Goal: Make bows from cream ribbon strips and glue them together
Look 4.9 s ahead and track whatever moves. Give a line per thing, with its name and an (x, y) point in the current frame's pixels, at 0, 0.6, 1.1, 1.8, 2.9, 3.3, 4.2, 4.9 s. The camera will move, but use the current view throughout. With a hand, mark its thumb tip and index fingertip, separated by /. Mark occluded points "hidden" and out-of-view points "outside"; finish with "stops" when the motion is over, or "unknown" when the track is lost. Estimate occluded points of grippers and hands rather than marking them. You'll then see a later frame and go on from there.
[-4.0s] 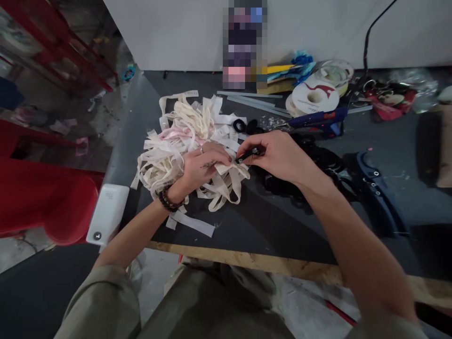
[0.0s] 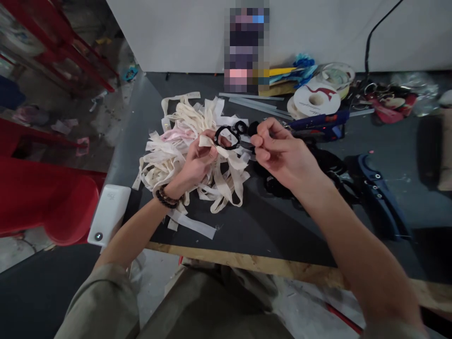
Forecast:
cream ribbon bow: (218, 149) (225, 152) (221, 146) (228, 145) (236, 153) (235, 151) stops
black elastic hair tie: (227, 137) (237, 146) (232, 140) (234, 147) (237, 160) stops
left hand: (220, 146)/(222, 144) (230, 155)/(228, 152) (223, 147)/(222, 144) (229, 150)/(224, 144) (239, 154)/(231, 157) (234, 150)/(232, 155) (231, 146)/(222, 142) (227, 145)/(232, 145)
right hand: (246, 136)/(263, 139) (281, 106)/(295, 123) (267, 168)/(266, 178) (323, 262)/(300, 278) (229, 149)/(234, 156) (229, 146)/(233, 152) (228, 146)/(228, 140) (228, 148)/(231, 139)

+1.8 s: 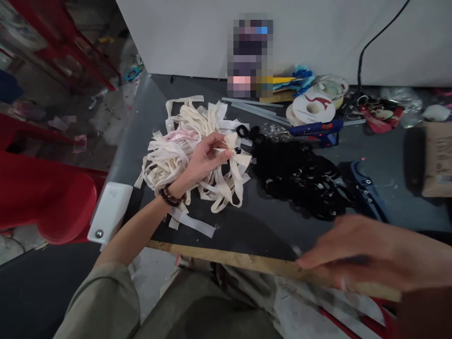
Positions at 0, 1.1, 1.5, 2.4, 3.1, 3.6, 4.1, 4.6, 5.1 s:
cream ribbon bow: (231, 147) (238, 155) (237, 153) (233, 151) (235, 151) (237, 150) (236, 153) stops
black elastic hair tie: (237, 150) (239, 162) (239, 161) (237, 158) (237, 159) (239, 158) hidden hidden hidden
left hand: (232, 152)/(226, 146) (241, 156)/(233, 158) (237, 152)/(234, 157) (233, 148)/(224, 144) (229, 147)/(234, 148) (235, 150)/(235, 154) (240, 158)/(229, 160) (246, 162)/(230, 163) (243, 160)/(221, 158)
right hand: (318, 260)/(298, 272) (231, 151)/(236, 158) (231, 148)/(235, 154) (230, 148)/(230, 142) (230, 150)/(232, 141) (233, 148)/(237, 140) (229, 152)/(234, 143) (235, 156)/(234, 145) (232, 155)/(236, 146)

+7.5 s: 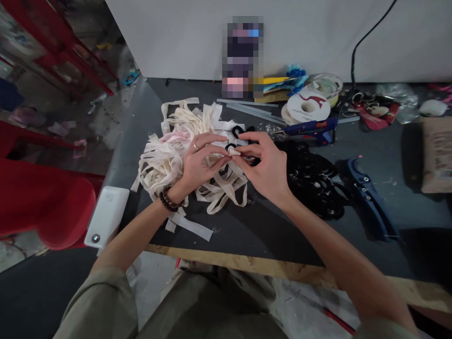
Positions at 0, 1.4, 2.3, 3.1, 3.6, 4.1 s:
black elastic hair tie: (231, 149) hidden (229, 154) (235, 163) hidden hidden
left hand: (228, 156)/(225, 153) (223, 156)/(222, 159) (231, 160)/(220, 162) (233, 171)/(234, 155) (226, 150)/(223, 139) (218, 144)/(221, 134)
right hand: (230, 156)/(233, 140) (220, 157)/(232, 138) (224, 154)/(237, 136) (234, 146)/(237, 136) (229, 156)/(227, 155) (232, 147)/(236, 156)

